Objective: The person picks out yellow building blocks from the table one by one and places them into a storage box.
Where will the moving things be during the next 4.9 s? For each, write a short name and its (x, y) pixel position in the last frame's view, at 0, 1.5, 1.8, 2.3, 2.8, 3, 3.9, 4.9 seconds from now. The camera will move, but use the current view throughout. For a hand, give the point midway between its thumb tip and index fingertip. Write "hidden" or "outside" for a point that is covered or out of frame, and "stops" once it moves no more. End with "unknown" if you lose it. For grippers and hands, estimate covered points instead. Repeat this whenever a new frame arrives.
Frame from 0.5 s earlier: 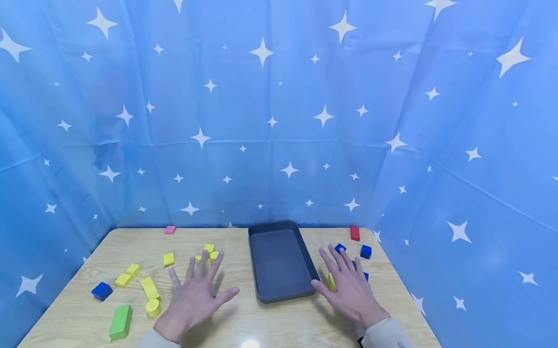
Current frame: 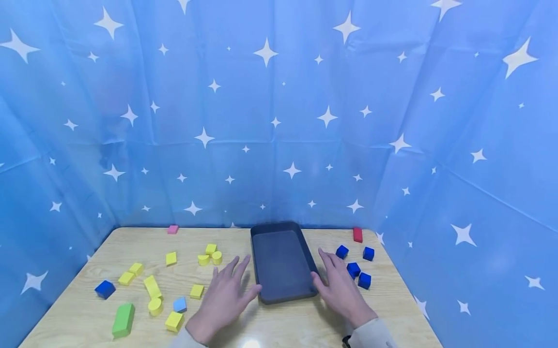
dark gray rectangular tray: (283, 261) (284, 273) (285, 277) (283, 289) (279, 292) (278, 293) (271, 285) (273, 284)
left hand: (261, 271) (265, 271) (261, 265) (250, 263) (243, 265) (239, 266) (232, 269) (236, 275)
right hand: (322, 261) (324, 275) (325, 278) (324, 281) (319, 275) (316, 273) (323, 271) (322, 271)

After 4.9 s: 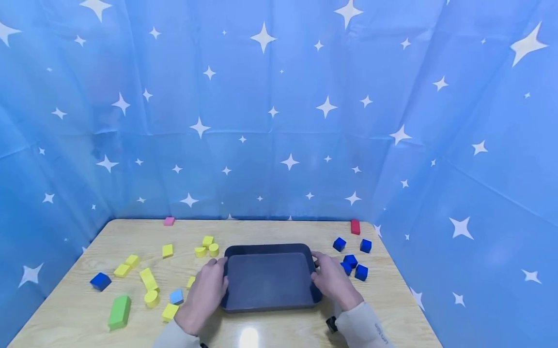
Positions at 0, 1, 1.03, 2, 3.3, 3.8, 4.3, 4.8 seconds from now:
flat yellow square block: (191, 282) hidden hidden (195, 281) (206, 270) (223, 263) (243, 266) (257, 272)
left hand: (233, 268) (229, 264) (228, 264) (207, 283) (219, 273) (236, 266) (255, 268) (268, 276)

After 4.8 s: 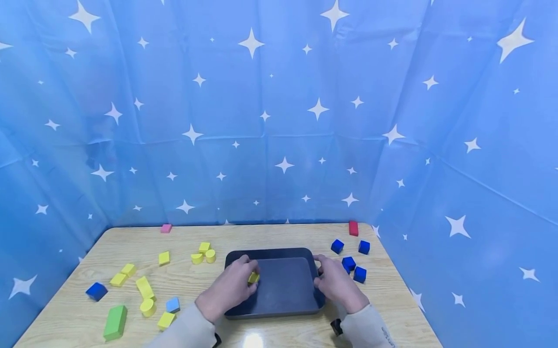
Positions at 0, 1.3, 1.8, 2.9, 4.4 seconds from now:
left hand: (264, 281) (259, 274) (246, 263) (210, 254) (207, 259)

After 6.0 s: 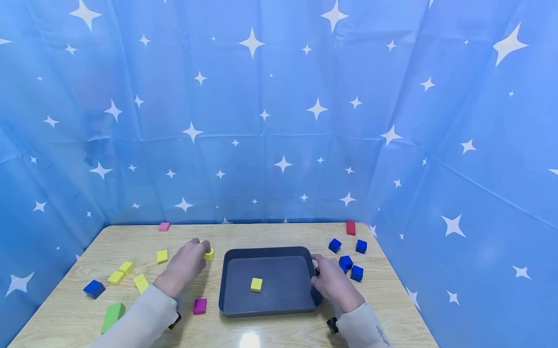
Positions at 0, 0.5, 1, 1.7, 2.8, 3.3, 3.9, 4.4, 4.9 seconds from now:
yellow half-round block: (207, 255) (215, 255) (221, 255) (231, 259) (244, 269) stops
left hand: (213, 258) (225, 257) (230, 258) (241, 261) (253, 269) (246, 262) (229, 253) (221, 253) (221, 253)

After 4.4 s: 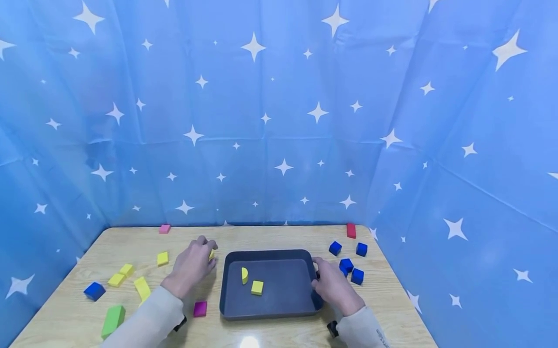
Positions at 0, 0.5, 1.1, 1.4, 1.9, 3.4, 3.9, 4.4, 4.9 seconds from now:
yellow cylinder block: (211, 255) (211, 255) hidden hidden hidden (221, 261) (236, 270) (241, 280) (245, 286)
left hand: (222, 255) (221, 256) (221, 257) (221, 259) (220, 261) (229, 263) (244, 271) (252, 282) (255, 289)

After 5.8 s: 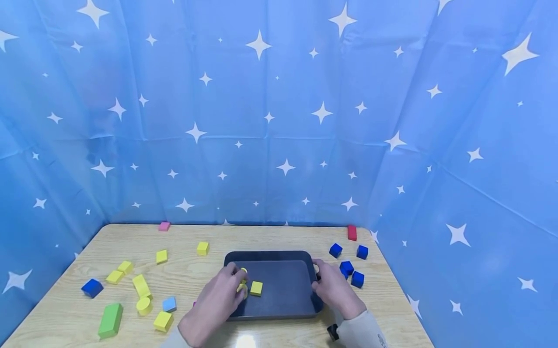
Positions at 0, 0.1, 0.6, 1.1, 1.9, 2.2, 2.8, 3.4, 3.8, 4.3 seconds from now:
left hand: (253, 287) (251, 285) (244, 275) (232, 262) (219, 253) (214, 251) (211, 247) (215, 249) stops

